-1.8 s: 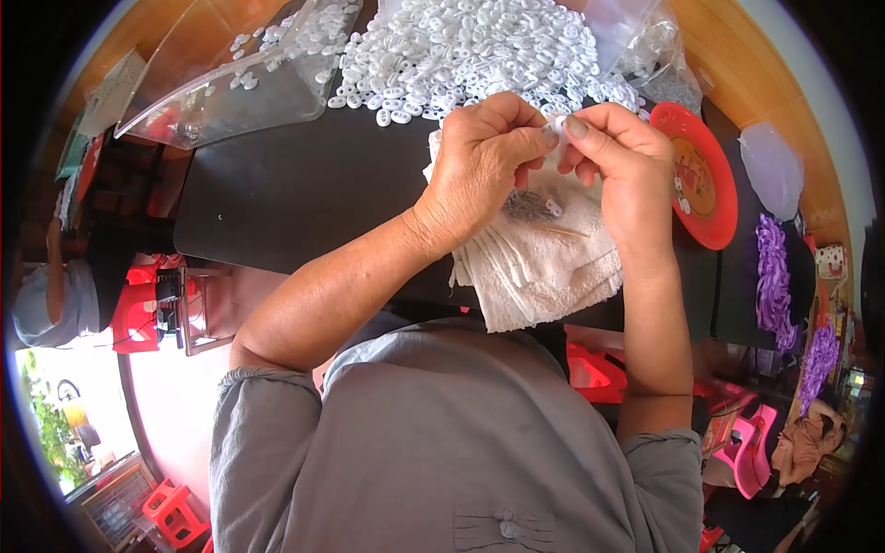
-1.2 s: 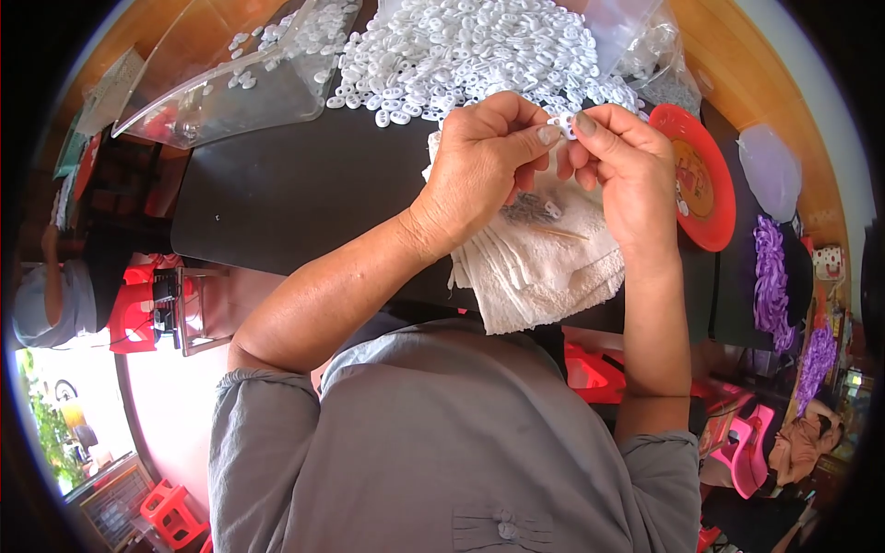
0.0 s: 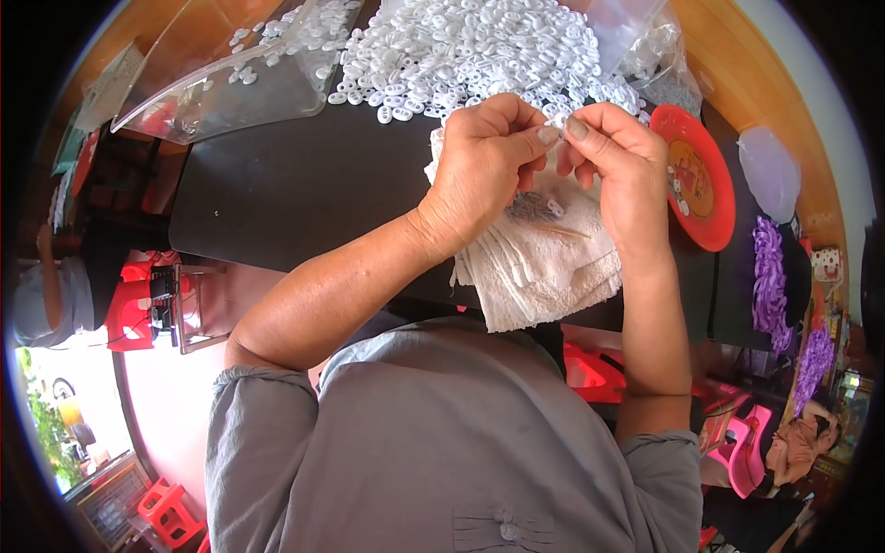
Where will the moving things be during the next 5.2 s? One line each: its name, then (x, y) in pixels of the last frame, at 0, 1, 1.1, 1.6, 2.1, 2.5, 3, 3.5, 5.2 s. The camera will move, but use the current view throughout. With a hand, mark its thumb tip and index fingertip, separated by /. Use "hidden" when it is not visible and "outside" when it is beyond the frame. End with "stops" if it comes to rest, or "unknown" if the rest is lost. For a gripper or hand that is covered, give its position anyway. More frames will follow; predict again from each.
small white plastic clip piece: (559, 123) (562, 118) (558, 122) (574, 122) (567, 134) (570, 125) (557, 130) (556, 141) (562, 120)
left hand: (554, 126)/(546, 141) (552, 123)/(549, 133) (549, 125)/(544, 134) (561, 133)/(559, 117) (572, 152)/(572, 122) (560, 138)/(553, 131) (547, 138)/(541, 141) (548, 143)/(539, 151) (556, 132)/(547, 145)
right hand: (573, 121)/(564, 133) (578, 114)/(565, 133) (573, 120)/(564, 138) (596, 118)/(579, 134) (586, 127)/(573, 147) (590, 123)/(577, 139) (571, 127)/(562, 145) (571, 134)/(564, 155) (581, 120)/(569, 118)

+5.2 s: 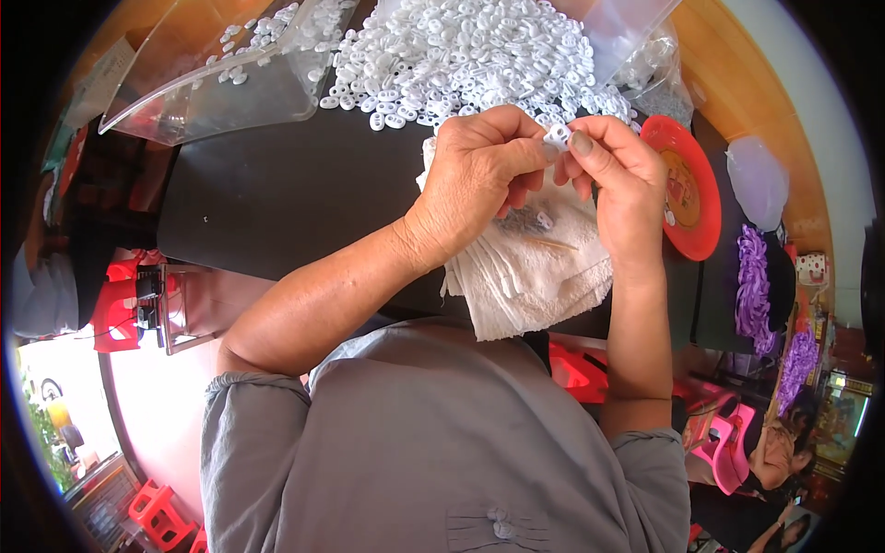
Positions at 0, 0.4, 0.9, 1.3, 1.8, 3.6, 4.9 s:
small white plastic clip piece: (557, 135) (563, 141) (592, 150) (592, 151) (590, 152) hidden (559, 171)
left hand: (552, 148)/(541, 159) (548, 154)/(542, 164) (542, 175)/(542, 184) (544, 184)/(543, 193) (543, 179)/(541, 187) outside (548, 175)/(546, 170)
right hand: (576, 136)/(564, 132) (576, 142)/(571, 145) (598, 150)/(605, 152) (598, 150)/(604, 152) (602, 146)/(607, 151) (612, 163)/(602, 177) (569, 163)/(560, 180)

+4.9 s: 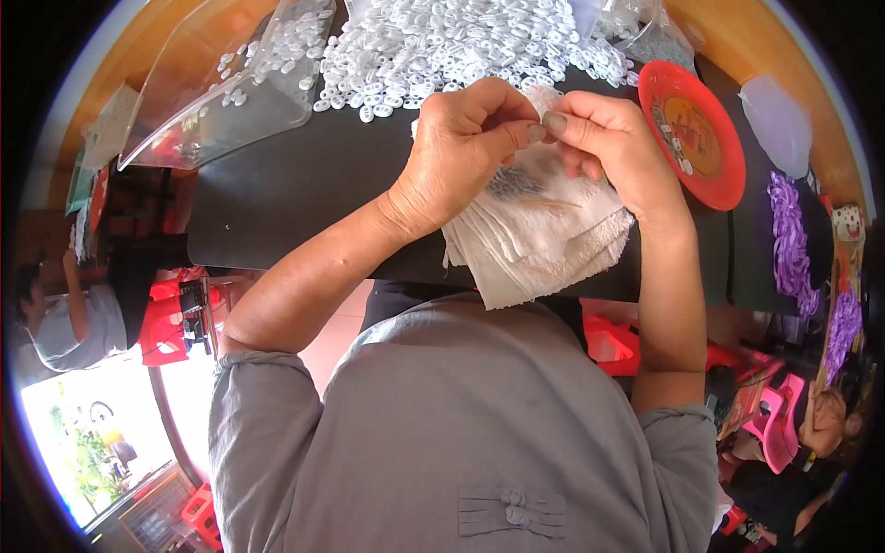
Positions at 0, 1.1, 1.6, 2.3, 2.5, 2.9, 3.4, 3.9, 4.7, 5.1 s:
small white plastic clip piece: (543, 127) (532, 123) (520, 117) hidden hidden hidden (522, 129) (520, 122) hidden hidden
left hand: (532, 133)/(530, 128) (524, 135)/(523, 126) (510, 109)/(507, 109) (518, 119)/(509, 125) (515, 124)/(508, 128) (517, 129)/(511, 133) (515, 124)/(508, 129) (516, 118)/(508, 125) (506, 137)/(503, 135) (507, 138)/(506, 135)
right hand: (551, 117)/(548, 136) (540, 122)/(530, 128) (523, 130)/(524, 120) (555, 133)/(552, 129) (559, 152)/(557, 145) (559, 156)/(552, 149) (549, 145)/(544, 137) (543, 130)/(527, 115) (561, 142)/(540, 124) (560, 146)/(544, 132)

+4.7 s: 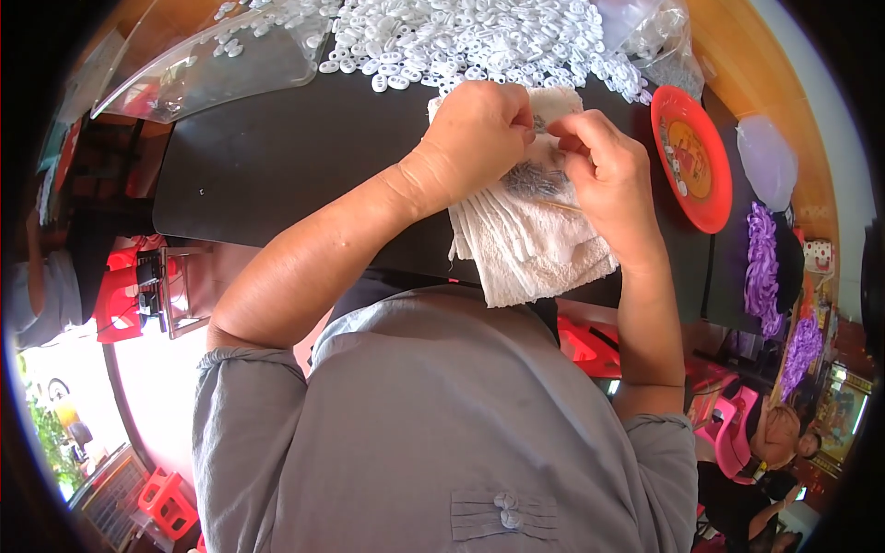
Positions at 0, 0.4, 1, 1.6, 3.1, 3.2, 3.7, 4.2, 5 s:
small white plastic clip piece: hidden hidden (557, 125) (555, 122) (548, 121) (546, 121) (542, 125) (544, 131) (579, 152)
left hand: (525, 133)/(521, 131) (528, 135)/(525, 131) (551, 124)/(547, 125) (552, 125)/(547, 126) (549, 122)/(541, 129) (549, 123)/(539, 132) (542, 128)/(534, 138) (541, 136)/(534, 142) (563, 158)/(555, 156)
right hand: (579, 149)/(564, 128) (579, 152)/(567, 136) (572, 137)/(563, 114) (580, 137)/(567, 112) (571, 130)/(570, 120) (569, 136)/(568, 123) (559, 135)/(558, 129) (569, 97)/(565, 91) (490, 62)/(474, 48)

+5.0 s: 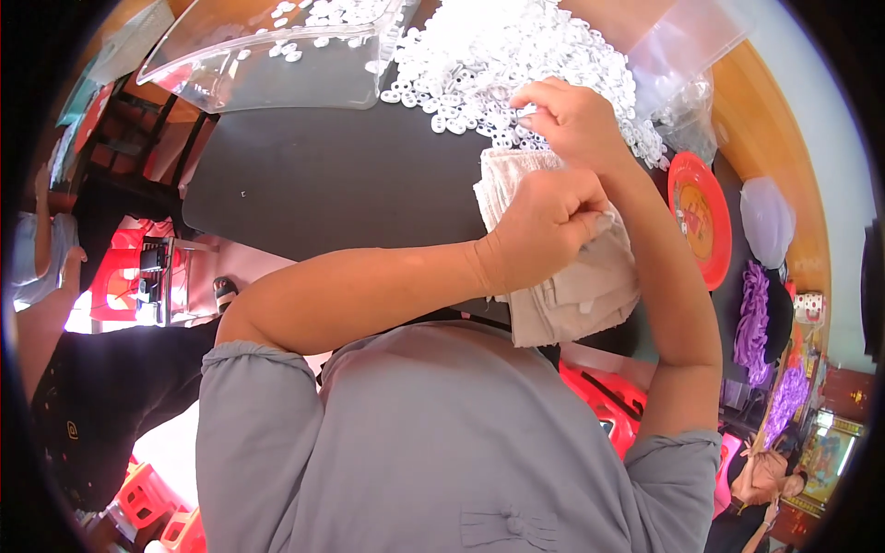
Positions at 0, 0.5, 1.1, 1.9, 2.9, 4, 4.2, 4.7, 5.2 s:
small white plastic clip piece: (608, 216) (617, 232) (567, 134) (569, 148) (579, 167) (570, 177) (576, 171) (583, 169) (583, 176)
white oval plastic piece: hidden hidden hidden (580, 172) (601, 178) (579, 182) (584, 179) (605, 175) (597, 178)
left hand: (593, 220)/(588, 218) (603, 233)/(601, 230) (566, 136)/(562, 146) (568, 150)/(564, 158) (577, 170)/(573, 177) (575, 177)/(567, 185) (577, 174)/(570, 183) (582, 172)/(573, 182) (584, 177)/(575, 185)
right hand: (534, 118)/(522, 102) (510, 124)/(515, 116) (587, 171)/(580, 157) (589, 178)/(594, 168) (610, 177)/(605, 166) (586, 185)/(588, 189) (590, 181)/(589, 178) (618, 181)/(614, 163) (606, 182)/(607, 168)

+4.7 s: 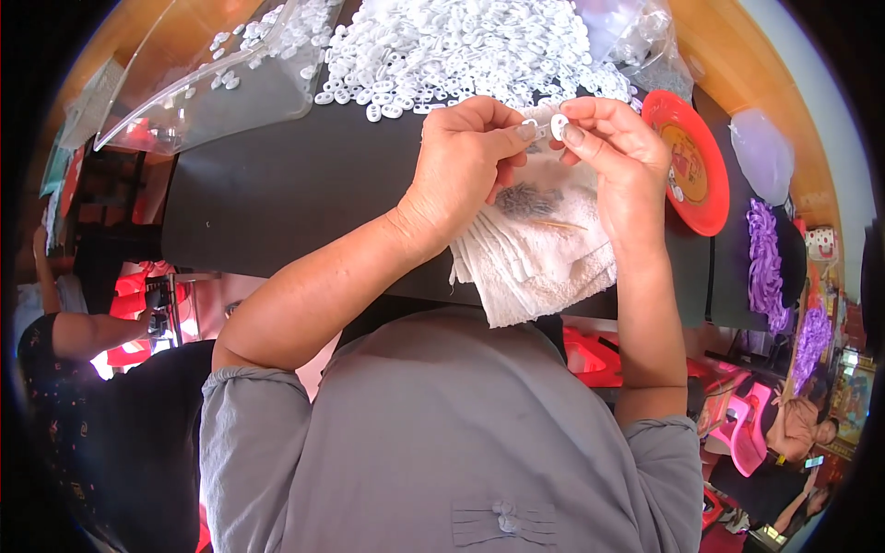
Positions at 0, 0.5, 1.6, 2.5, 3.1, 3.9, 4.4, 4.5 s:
small white plastic clip piece: (531, 124) (534, 131) (548, 159) (548, 169) (533, 150) hidden hidden hidden
white oval plastic piece: (559, 126) (549, 131) (555, 155) (552, 168) (537, 149) hidden hidden hidden
left hand: (530, 128)/(524, 141) (534, 132)/(527, 143) (568, 190)/(555, 156) (567, 208)/(553, 167) (558, 173)/(538, 149) (501, 110)/(505, 104) (530, 133)/(521, 125) (531, 128)/(524, 120)
right hand: (574, 129)/(567, 111) (560, 133)/(558, 118) (568, 145)/(549, 150) (566, 159)/(552, 172) (557, 142)/(543, 160) (599, 110)/(585, 120) (592, 113)/(584, 125) (590, 113)/(582, 125)

